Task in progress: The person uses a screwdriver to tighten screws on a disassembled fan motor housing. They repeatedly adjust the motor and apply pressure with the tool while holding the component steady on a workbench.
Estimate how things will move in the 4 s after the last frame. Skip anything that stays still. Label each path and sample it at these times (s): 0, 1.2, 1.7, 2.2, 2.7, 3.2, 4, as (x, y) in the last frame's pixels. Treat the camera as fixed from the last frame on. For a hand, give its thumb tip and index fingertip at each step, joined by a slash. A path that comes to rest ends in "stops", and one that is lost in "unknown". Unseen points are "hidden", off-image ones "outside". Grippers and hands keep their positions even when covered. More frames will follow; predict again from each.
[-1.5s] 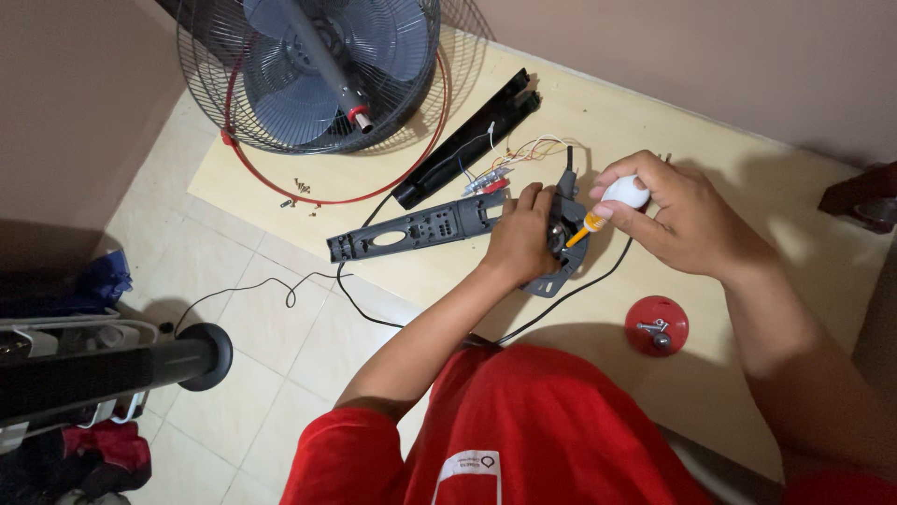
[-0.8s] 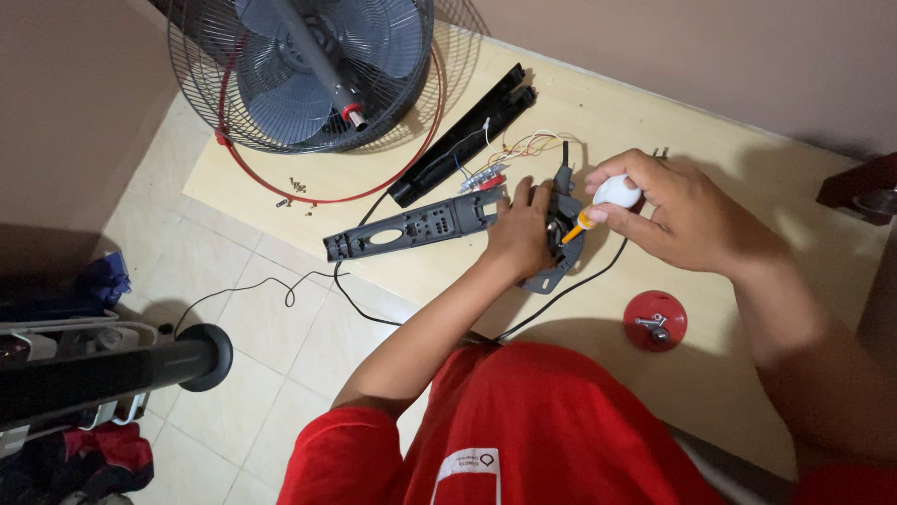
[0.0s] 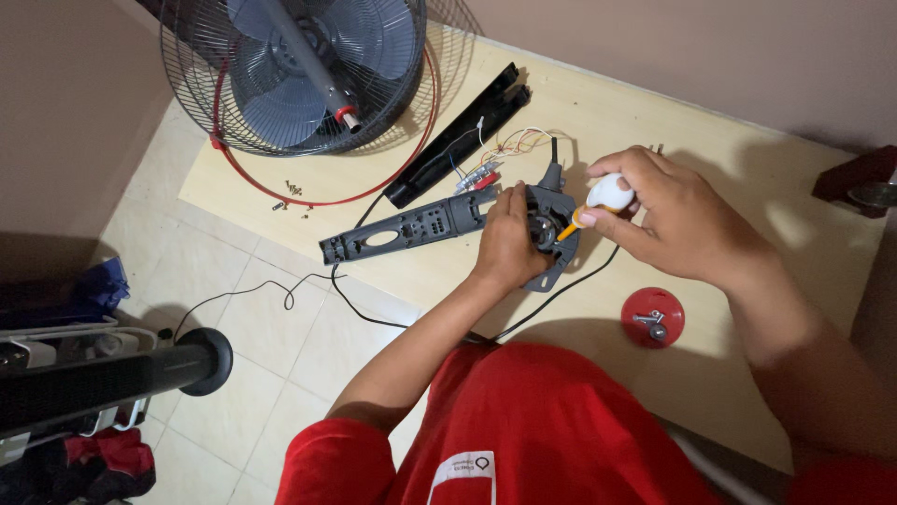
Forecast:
yellow and white screwdriver: (593, 209) (587, 187) (588, 186) (585, 185) (593, 187) stops
gray fan motor housing: (549, 236) (538, 252) stops
left hand: (550, 258)/(516, 181) (593, 227)/(567, 200) (595, 217)/(579, 198) (589, 209)/(578, 185) (583, 221)/(591, 200) (578, 221)/(600, 197) (582, 225)/(592, 188)
right hand: (585, 222)/(595, 177) (571, 205)/(597, 152) (575, 203)/(598, 153) (577, 207)/(594, 148) (587, 203)/(583, 147) (599, 201)/(574, 151) (601, 206)/(578, 160)

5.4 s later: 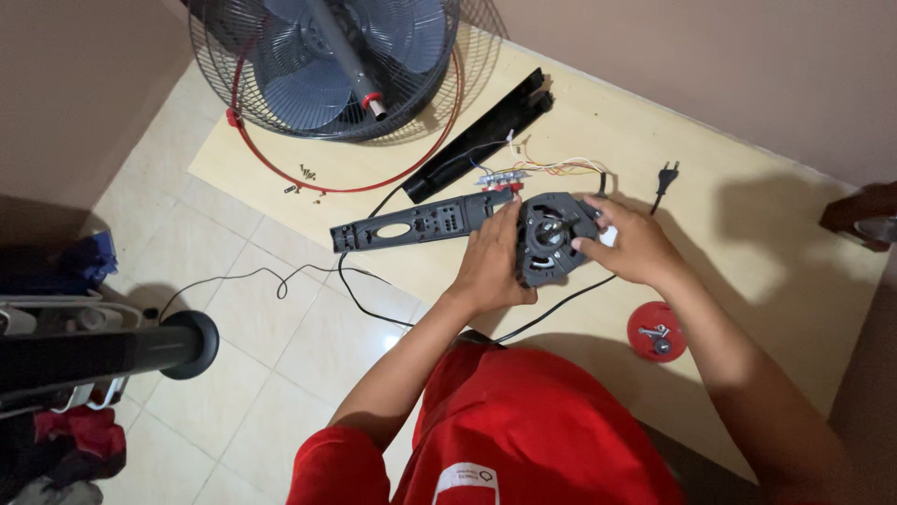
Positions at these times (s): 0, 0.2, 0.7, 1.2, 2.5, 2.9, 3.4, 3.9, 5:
yellow and white screwdriver: (608, 236) (610, 243) (611, 266) (590, 337) (617, 212) (652, 228) (660, 299) (661, 276) (628, 303)
gray fan motor housing: (552, 236) (550, 241) (543, 257) (547, 258) (574, 250) (576, 253) (585, 249) (584, 239) (580, 234)
switch block with red buttons and wires: (500, 180) (500, 180) (500, 180) (500, 180) (500, 180) (478, 204) (496, 206) (489, 235) (489, 235)
left hand: (531, 294)/(514, 198) (529, 292)/(513, 201) (517, 295)/(500, 267) (529, 307)/(509, 296) (414, 252)/(411, 211) (482, 224)/(472, 191) (480, 204)/(479, 198) (457, 233)/(456, 222) (525, 254)/(519, 216)
right hand: (582, 247)/(590, 201) (577, 251)/(588, 206) (569, 241)/(575, 212) (556, 296)/(567, 286) (613, 240)/(577, 217) (610, 245)/(580, 203) (623, 248)/(631, 242) (624, 233)/(629, 223) (615, 244)/(624, 238)

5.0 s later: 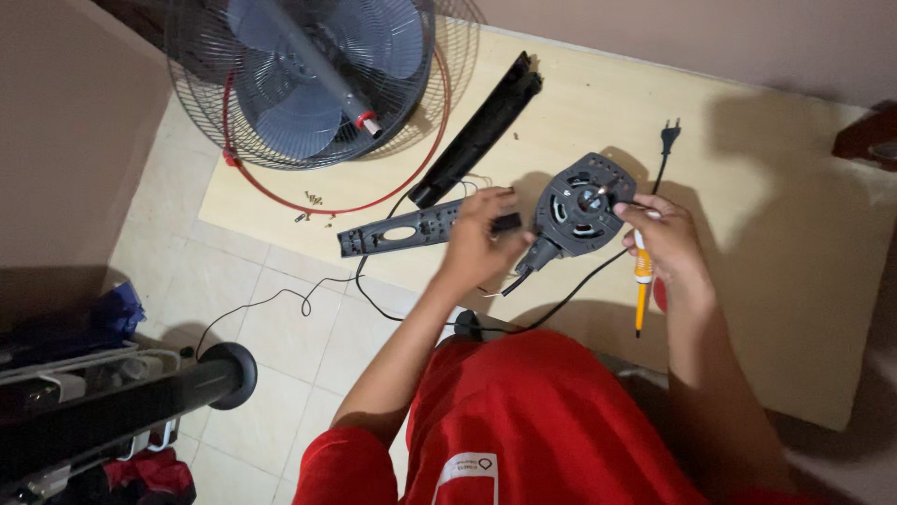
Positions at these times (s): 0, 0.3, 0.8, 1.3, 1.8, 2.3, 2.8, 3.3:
yellow and white screwdriver: (643, 267) (637, 262) (640, 254) (656, 254) (625, 224) (626, 241) (659, 277) (651, 274)
gray fan motor housing: (583, 205) (592, 204) (589, 210) (589, 214) (583, 210) (587, 210) (590, 207) (592, 186)
left hand: (528, 237)/(515, 200) (583, 231)/(585, 183) (577, 238)/(561, 173) (580, 243)/(552, 186) (589, 268)/(549, 185) (595, 268)/(557, 187) (597, 264)/(569, 200) (597, 230)/(567, 168)
right hand: (621, 209)/(630, 201) (617, 214)/(621, 203) (621, 220)/(623, 205) (625, 220)/(633, 195) (590, 224)/(590, 197) (611, 195)/(595, 198) (610, 197)/(598, 200) (606, 211)/(620, 183)

